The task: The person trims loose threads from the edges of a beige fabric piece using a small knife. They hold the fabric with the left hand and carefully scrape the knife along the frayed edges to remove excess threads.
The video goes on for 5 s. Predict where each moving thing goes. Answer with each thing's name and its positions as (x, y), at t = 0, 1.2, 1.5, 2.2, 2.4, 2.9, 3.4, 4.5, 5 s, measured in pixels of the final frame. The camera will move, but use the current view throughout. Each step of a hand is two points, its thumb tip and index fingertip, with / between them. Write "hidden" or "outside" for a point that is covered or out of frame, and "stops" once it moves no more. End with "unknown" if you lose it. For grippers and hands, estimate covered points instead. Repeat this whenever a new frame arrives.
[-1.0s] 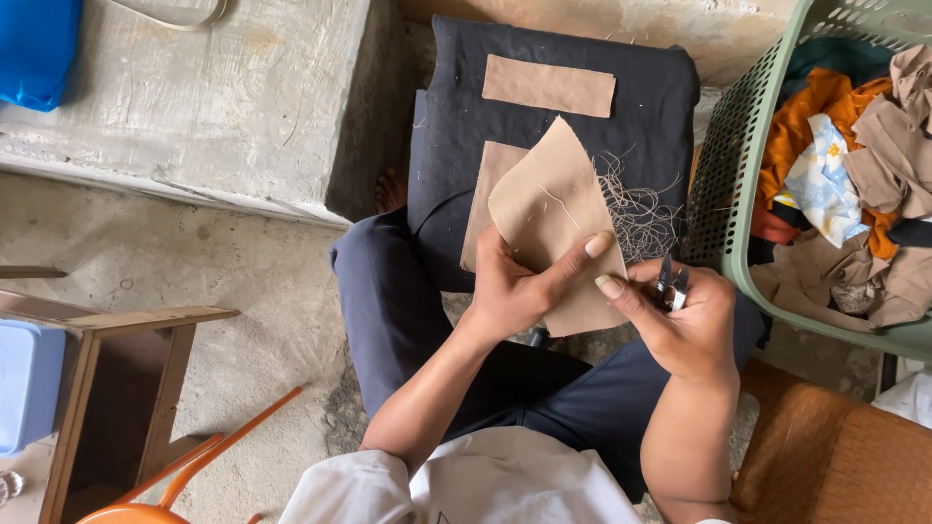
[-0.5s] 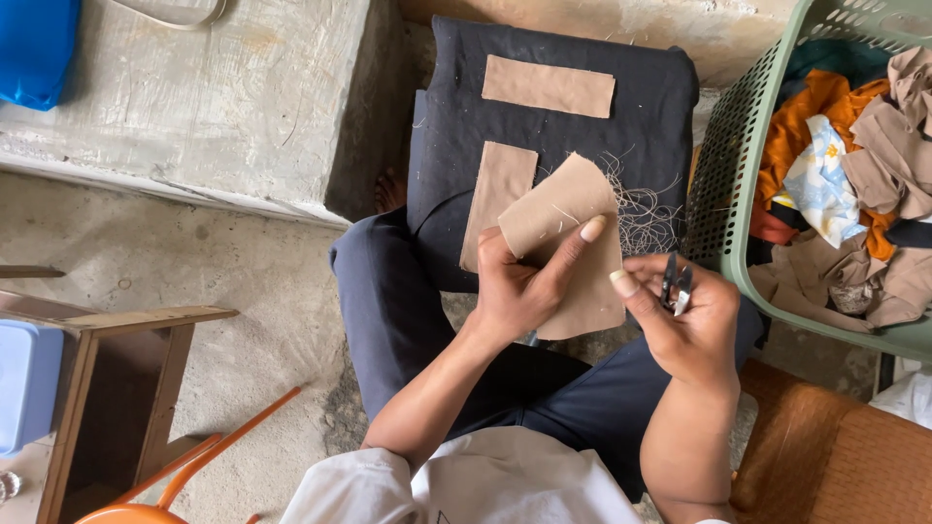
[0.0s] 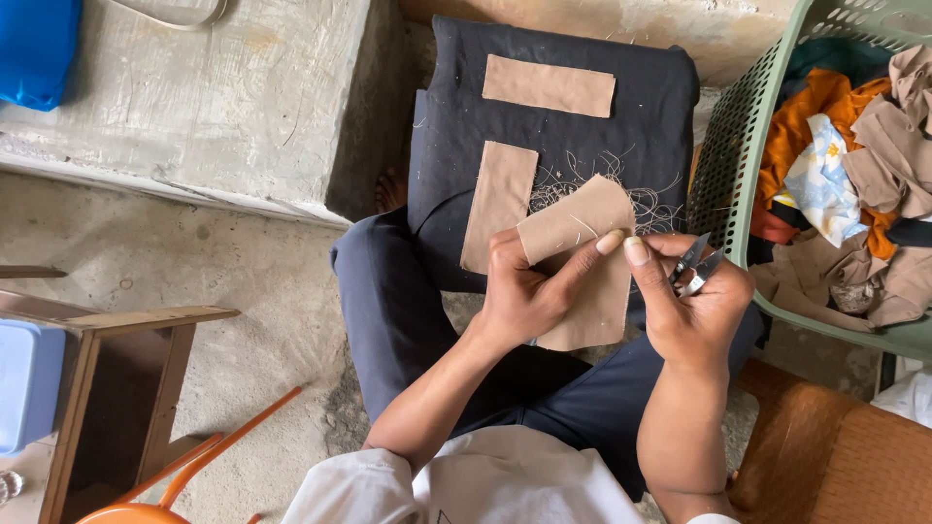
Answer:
beige fabric piece with frayed edges: (580, 256) (559, 240) (568, 243) (559, 244) (548, 241) (573, 259) (584, 260) (586, 253) (587, 249)
small black metal thread snips: (693, 269) (683, 260) (695, 263) (757, 252) (807, 248) (705, 266) (714, 272) stops
left hand: (614, 241)/(613, 234) (582, 229)/(579, 239) (637, 299)/(602, 250) (604, 266)/(582, 249) (593, 263)/(560, 240) (602, 280)/(595, 255) (599, 247)/(552, 291) (599, 253)/(541, 300) (599, 254)/(550, 298)
right hand: (635, 248)/(646, 246) (626, 254)/(622, 240) (640, 239)/(643, 241) (709, 215)/(692, 233) (759, 199)/(736, 230) (654, 250)/(646, 236) (653, 238)/(647, 264) (653, 239)/(646, 284) (653, 238)/(648, 285)

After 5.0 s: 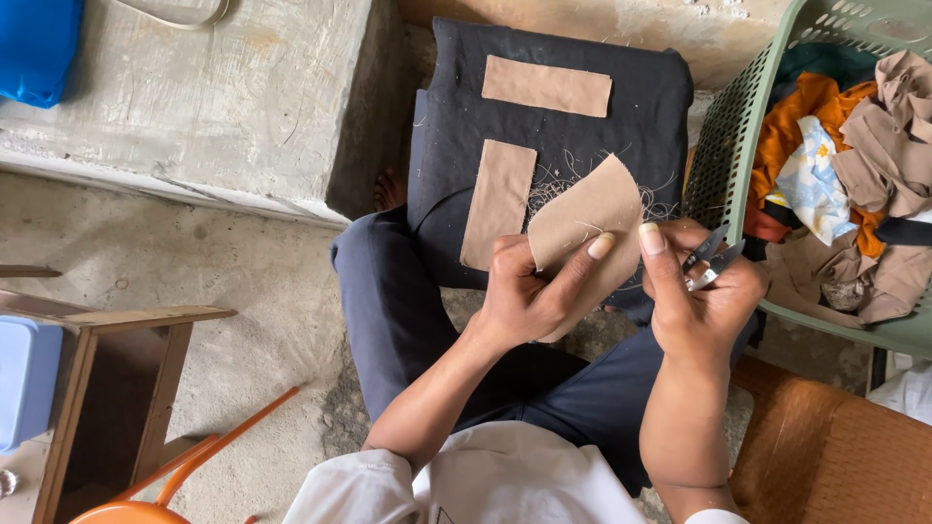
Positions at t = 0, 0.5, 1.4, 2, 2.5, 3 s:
beige fabric piece with frayed edges: (588, 237) (585, 234) (582, 234) (594, 228) (586, 220) (552, 210)
small black metal thread snips: (709, 259) (760, 243) (714, 246) (720, 250) (741, 247) (845, 237)
left hand: (600, 241)/(552, 285) (595, 235)/(552, 282) (592, 241)/(579, 265) (601, 243)/(594, 258) (589, 232)/(546, 280) (557, 218)/(522, 275)
right hand: (651, 226)/(647, 274) (714, 211)/(703, 234) (657, 231)/(648, 217) (659, 221)/(657, 240) (680, 216)/(668, 238) (803, 192)/(776, 208)

